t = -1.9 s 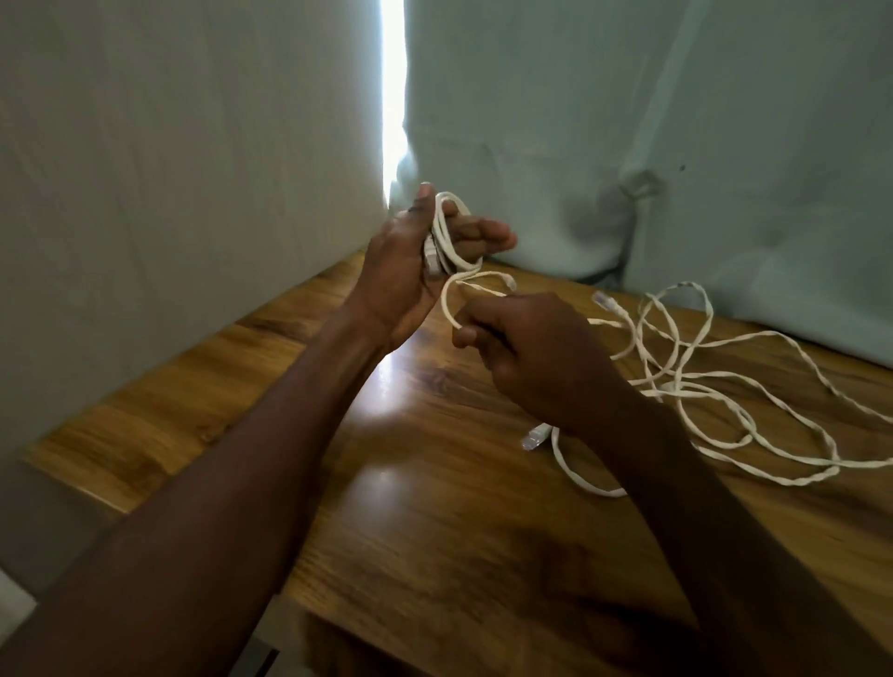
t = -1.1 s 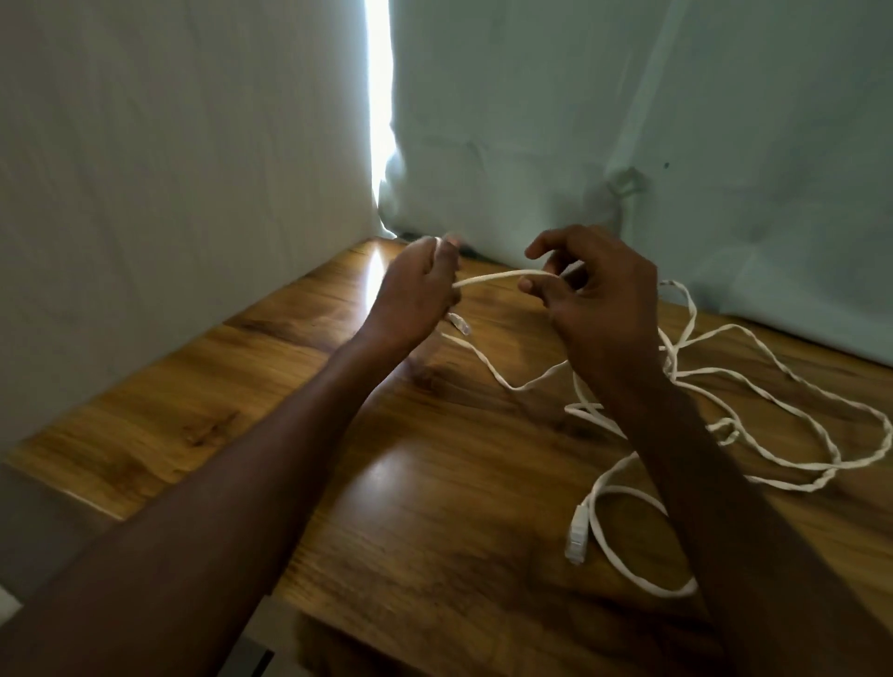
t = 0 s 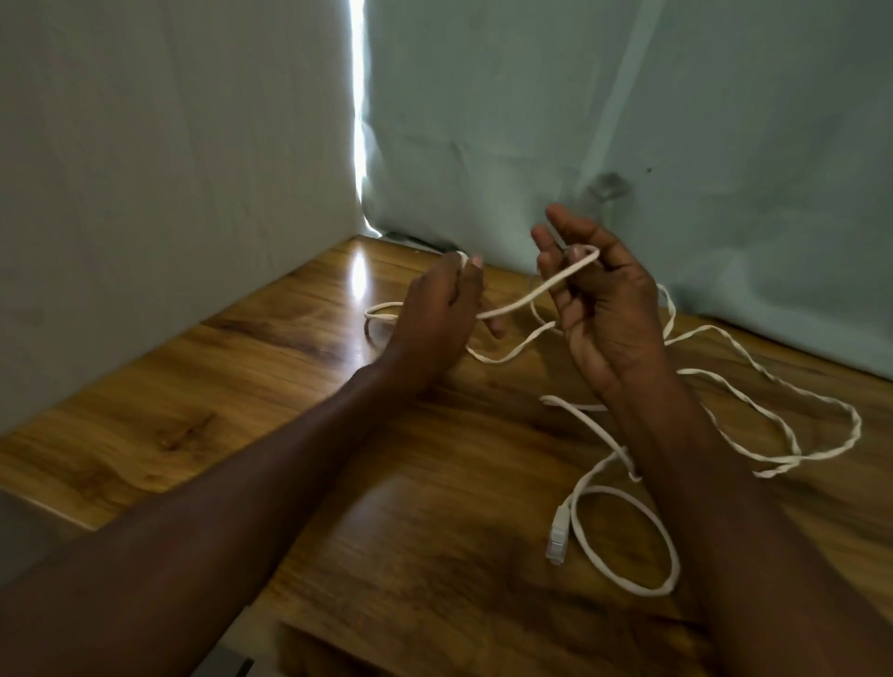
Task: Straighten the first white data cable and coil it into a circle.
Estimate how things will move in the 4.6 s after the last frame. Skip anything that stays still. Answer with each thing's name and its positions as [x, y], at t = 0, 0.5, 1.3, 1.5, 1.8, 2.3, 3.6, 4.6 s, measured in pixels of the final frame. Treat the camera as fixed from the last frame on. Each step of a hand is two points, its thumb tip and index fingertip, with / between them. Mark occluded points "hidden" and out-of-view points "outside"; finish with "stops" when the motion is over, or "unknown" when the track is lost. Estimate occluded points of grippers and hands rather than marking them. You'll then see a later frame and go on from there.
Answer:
smooth white data cable: [516, 303] [513, 305] [521, 293] [524, 275] [532, 277] [512, 260] [487, 189] [455, 258]
left hand: [475, 256]/[473, 291] [482, 260]/[479, 296] [465, 268]/[461, 307] [453, 263]/[446, 299] [431, 255]/[431, 292] [393, 243]/[402, 280] [390, 236]/[411, 275] [422, 210]/[443, 258]
right hand: [553, 259]/[556, 227] [532, 302]/[531, 285] [591, 249]/[591, 243] [608, 249]/[609, 240] [627, 243]/[606, 276] [594, 251]/[587, 302] [627, 236]/[624, 201] [668, 211]/[661, 246]

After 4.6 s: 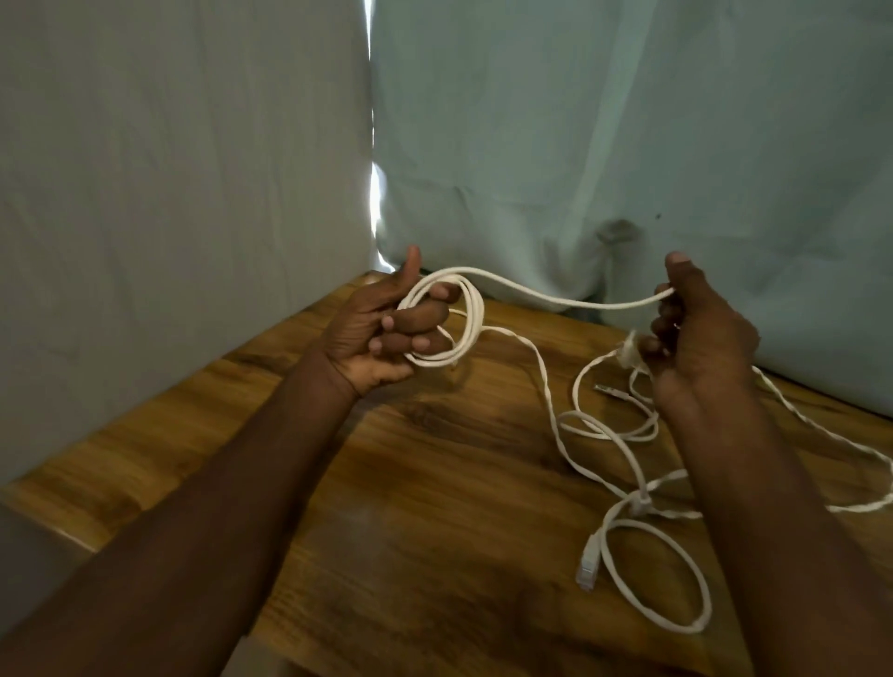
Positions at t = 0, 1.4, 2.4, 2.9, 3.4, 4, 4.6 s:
smooth white data cable: [463, 300] [488, 321] [497, 322] [475, 313] [479, 319] [502, 323] [499, 330]
left hand: [433, 257]/[452, 302] [491, 291]/[504, 327] [486, 288]/[505, 324] [464, 280]/[467, 299] [471, 299]/[480, 305] [484, 280]/[500, 315] [493, 296]/[500, 315]
right hand: [667, 256]/[662, 289] [506, 306]/[502, 295] [532, 290]/[501, 314] [505, 299]/[494, 278] [539, 259]/[473, 295] [524, 297]/[497, 298] [534, 285]/[544, 295]

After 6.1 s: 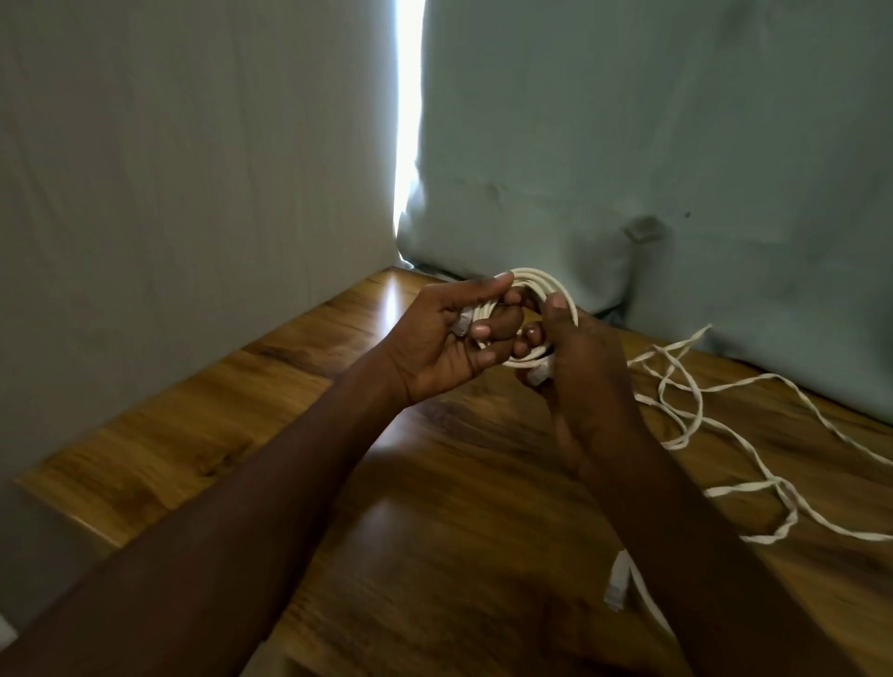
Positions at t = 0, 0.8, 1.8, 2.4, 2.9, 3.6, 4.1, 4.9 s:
smooth white data cable: [525, 315] [533, 328] [518, 344] [501, 350] [500, 345] [499, 338] [503, 333] [520, 355]
left hand: [505, 287]/[512, 309] [517, 280]/[513, 319] [513, 296]/[540, 311] [510, 285]/[509, 310] [504, 278]/[490, 303] [504, 290]/[485, 302] [497, 282]/[511, 304] [528, 306]/[520, 334]
right hand: [557, 297]/[522, 307] [571, 292]/[530, 312] [551, 302]/[522, 300] [535, 299]/[514, 314] [534, 309]/[531, 312] [563, 307]/[544, 309] [533, 309]/[507, 292] [554, 305]/[541, 332]

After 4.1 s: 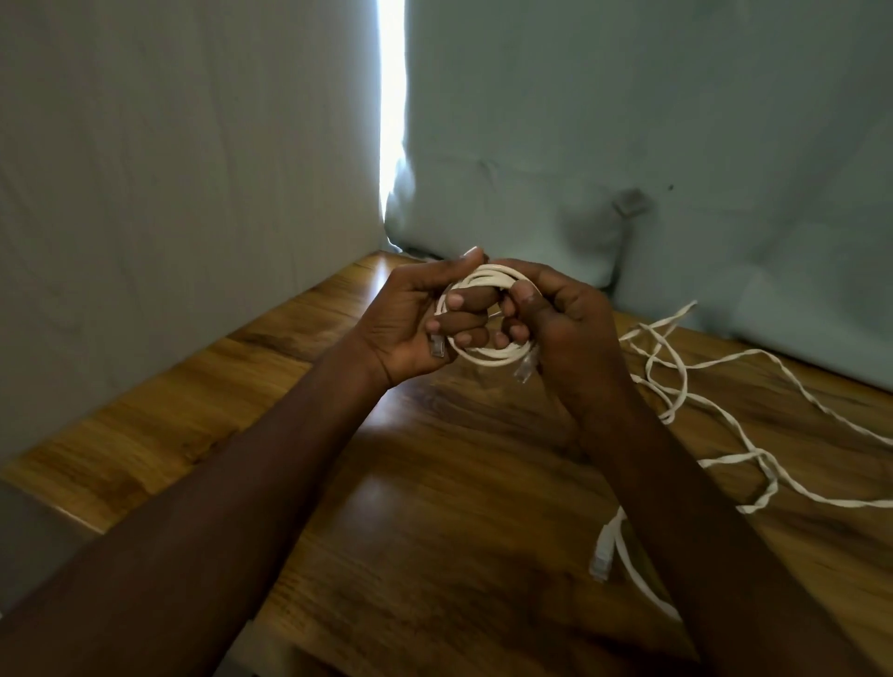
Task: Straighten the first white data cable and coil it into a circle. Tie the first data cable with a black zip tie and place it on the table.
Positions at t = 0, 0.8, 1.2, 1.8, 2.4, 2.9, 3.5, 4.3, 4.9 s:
smooth white data cable: [488, 314] [506, 336] [508, 333] [877, 669] outside outside [672, 312] [486, 281] [526, 293]
black zip tie: hidden hidden hidden outside outside outside outside [477, 342] [513, 264]
left hand: [482, 262]/[495, 284] [513, 286]/[505, 314] [505, 278]/[517, 306] outside outside [889, 429]/[876, 457] [625, 257]/[634, 294] [454, 247]/[459, 289] [509, 280]/[526, 309]
right hand: [518, 289]/[492, 272] [539, 284]/[526, 312] [542, 295]/[533, 282] outside outside outside outside [492, 306]/[490, 316] [541, 283]/[505, 283]

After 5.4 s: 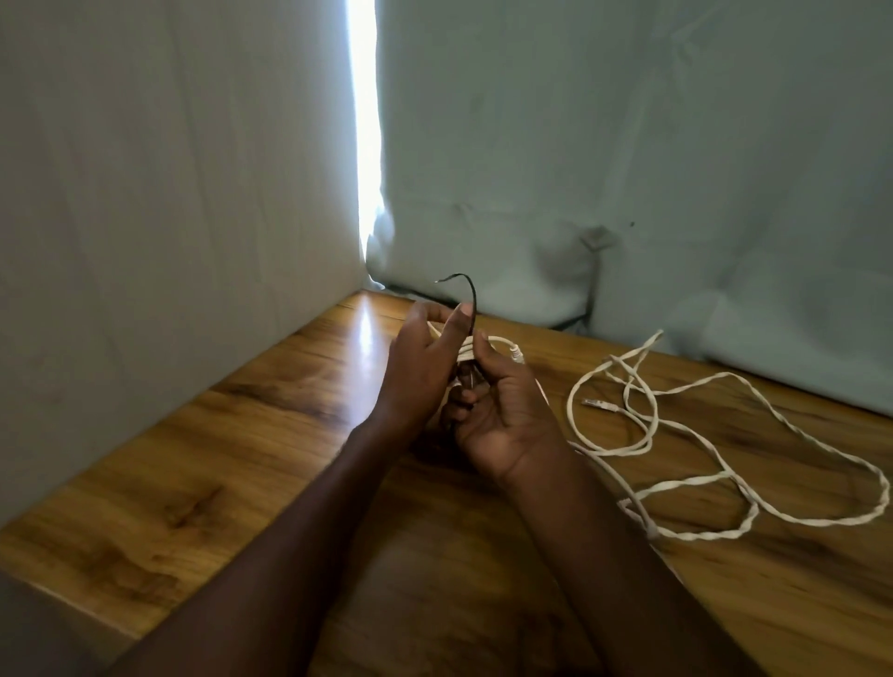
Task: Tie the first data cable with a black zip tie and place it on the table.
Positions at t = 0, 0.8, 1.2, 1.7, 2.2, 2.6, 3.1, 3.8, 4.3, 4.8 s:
smooth white data cable: [477, 349] [426, 351] [436, 360] [470, 400] [472, 411] [474, 413] [473, 413] [465, 413] [469, 408] [461, 392]
black zip tie: [473, 304] [431, 333] [484, 336] [488, 396] [492, 402] [491, 402] [492, 401] [486, 398] [484, 384] [494, 321]
left hand: [469, 300]/[458, 331] [390, 290]/[416, 312] [397, 300]/[424, 317] [474, 322]/[485, 339] [487, 334]/[502, 340] [490, 335]/[502, 347] [491, 333]/[504, 347] [483, 335]/[496, 353] [488, 324]/[498, 344] [464, 318]/[471, 343]
right hand: [471, 331]/[454, 342] [455, 322]/[457, 306] [524, 281]/[514, 283] [516, 316]/[504, 313] [509, 317]/[502, 312] [514, 318]/[506, 313] [509, 320]/[504, 315] [509, 324]/[493, 318] [497, 328]/[495, 329] [580, 273]/[582, 274]

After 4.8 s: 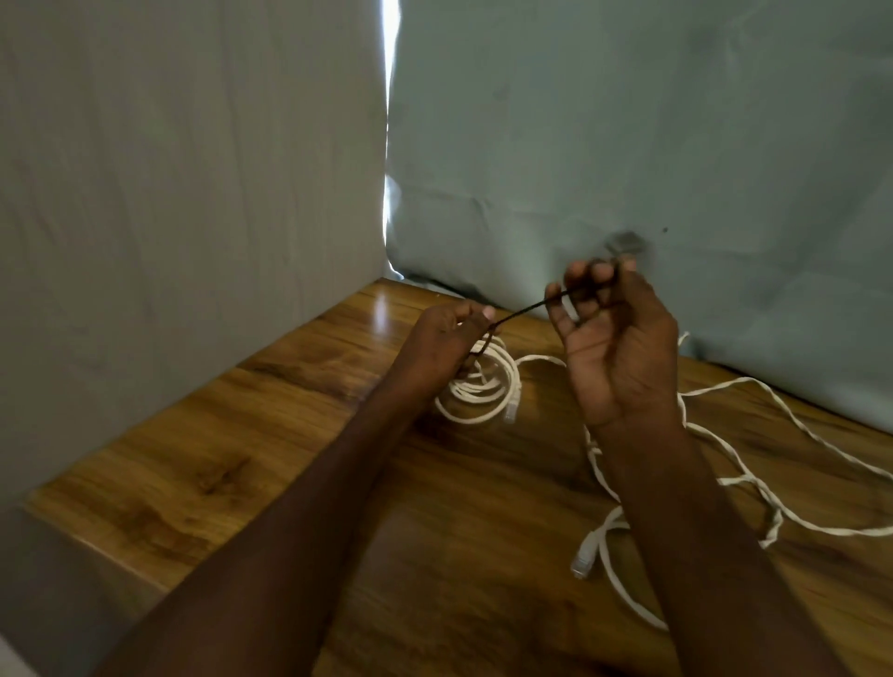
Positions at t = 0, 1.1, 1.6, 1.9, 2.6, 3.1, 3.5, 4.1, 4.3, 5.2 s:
smooth white data cable: [481, 381] [485, 328] [480, 333] [476, 340] [479, 352] [479, 352] [511, 377] [525, 367] [528, 360] [494, 333]
black zip tie: [519, 313] [493, 304] [499, 315] [492, 318] [488, 322] [485, 325] [530, 334] [541, 333] [540, 329] [482, 324]
left hand: [489, 309]/[494, 333] [465, 282]/[454, 295] [464, 286]/[462, 294] [470, 290]/[472, 293] [468, 300]/[488, 309] [463, 296]/[483, 304] [510, 317]/[522, 335] [549, 346]/[545, 326] [540, 340]/[542, 319] [489, 299]/[474, 312]
right hand: [610, 267]/[612, 268] [495, 321]/[524, 296] [509, 343]/[513, 333] [502, 340]/[497, 343] [511, 334]/[499, 324] [498, 338]/[491, 328] [560, 315]/[545, 308] [546, 325]/[541, 314] [546, 324]/[540, 315] [526, 297]/[534, 281]

